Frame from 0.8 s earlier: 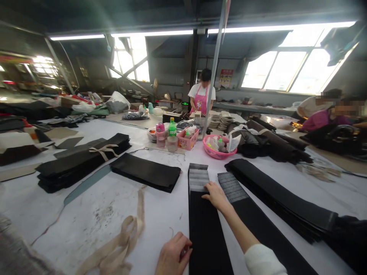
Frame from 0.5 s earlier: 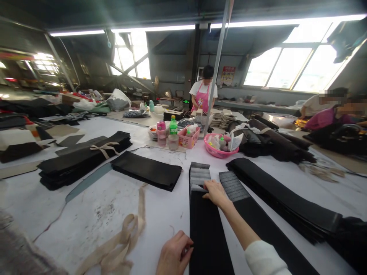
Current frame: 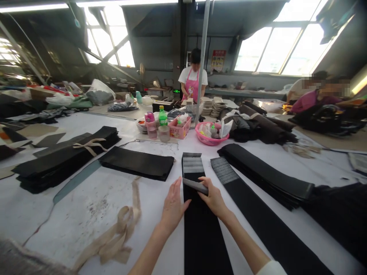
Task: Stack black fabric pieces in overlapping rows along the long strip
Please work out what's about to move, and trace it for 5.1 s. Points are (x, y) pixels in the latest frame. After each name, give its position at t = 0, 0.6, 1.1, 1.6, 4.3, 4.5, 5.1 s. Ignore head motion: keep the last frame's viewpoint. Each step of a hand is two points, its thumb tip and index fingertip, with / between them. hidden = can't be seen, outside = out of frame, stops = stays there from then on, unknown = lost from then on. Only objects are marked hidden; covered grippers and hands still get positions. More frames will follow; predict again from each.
black fabric strip with pale glued edge: (204, 231) (207, 246) (207, 264) (196, 199) stops
black fabric strip with thin grey edge: hidden hidden hidden hidden outside (250, 271) (222, 258)
left hand: (187, 198)/(183, 178) (195, 210)/(198, 203) (196, 227)/(187, 209) (195, 246)/(204, 233) outside/(245, 272) outside outside
right hand: (201, 192)/(199, 180) (218, 210)/(212, 197) outside (253, 269)/outside (240, 241)/(250, 243) (234, 224)/(244, 230) (217, 201)/(216, 199)

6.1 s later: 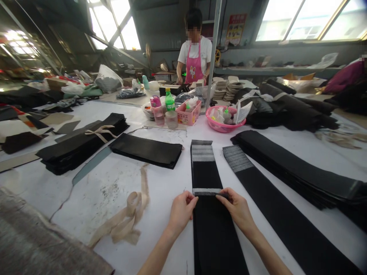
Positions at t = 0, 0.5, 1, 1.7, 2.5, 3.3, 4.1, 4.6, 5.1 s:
right hand: (218, 195)/(219, 197) (221, 199)/(220, 202) (222, 200)/(229, 210) (226, 200)/(233, 213) (223, 200)/(227, 210) (221, 197)/(226, 207) stops

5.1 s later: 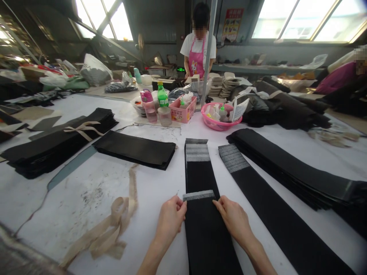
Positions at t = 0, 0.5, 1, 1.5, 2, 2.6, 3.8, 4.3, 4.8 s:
black fabric strip with pale glued edge: (198, 193) (198, 193) (198, 193) (198, 193) (198, 193) (198, 193) (198, 193) (198, 193) (203, 202)
black fabric strip with thin grey edge: (209, 240) (210, 241) (210, 241) (210, 241) (211, 243) (214, 253) (219, 272) (219, 272) (218, 269)
left hand: (186, 201)/(184, 210) (185, 201)/(184, 210) (186, 200)/(184, 210) (186, 201)/(184, 210) (185, 201)/(183, 209) (183, 212)/(190, 198) (196, 226)/(207, 217) (197, 224)/(205, 219) (197, 208)/(198, 205)
right hand: (216, 200)/(221, 209) (215, 200)/(221, 210) (217, 201)/(221, 210) (217, 201)/(220, 210) (216, 200)/(222, 210) (218, 207)/(207, 199) (235, 233)/(242, 242) (218, 218)/(212, 214) (213, 204)/(211, 201)

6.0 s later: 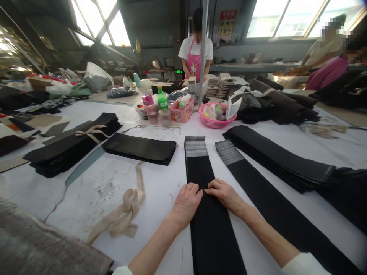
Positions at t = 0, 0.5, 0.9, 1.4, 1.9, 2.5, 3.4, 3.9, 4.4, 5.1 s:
left hand: (201, 195)/(202, 194) (201, 196)/(205, 190) (201, 198)/(207, 190) (202, 197)/(207, 191) (202, 196)/(204, 193) (199, 197)/(203, 194) (192, 199)/(197, 195) (203, 199)/(207, 194) (203, 201)/(209, 191) (206, 200)/(212, 191)
right hand: (210, 193)/(205, 193) (211, 192)/(209, 195) (212, 193)/(209, 194) (212, 194)/(209, 194) (213, 194)/(206, 192) (213, 193)/(206, 192) (213, 193)/(207, 193) (213, 193)/(212, 194) (218, 193)/(213, 194) (220, 193)/(220, 196)

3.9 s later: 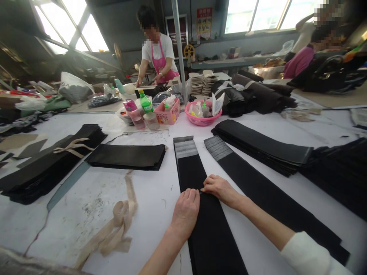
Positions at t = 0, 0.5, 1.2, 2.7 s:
left hand: (195, 198)/(199, 192) (195, 200)/(201, 189) (199, 198)/(203, 188) (203, 197)/(210, 188)
right hand: (204, 191)/(203, 192) (209, 189)/(205, 192) (211, 189)/(211, 192) (217, 189)/(212, 189)

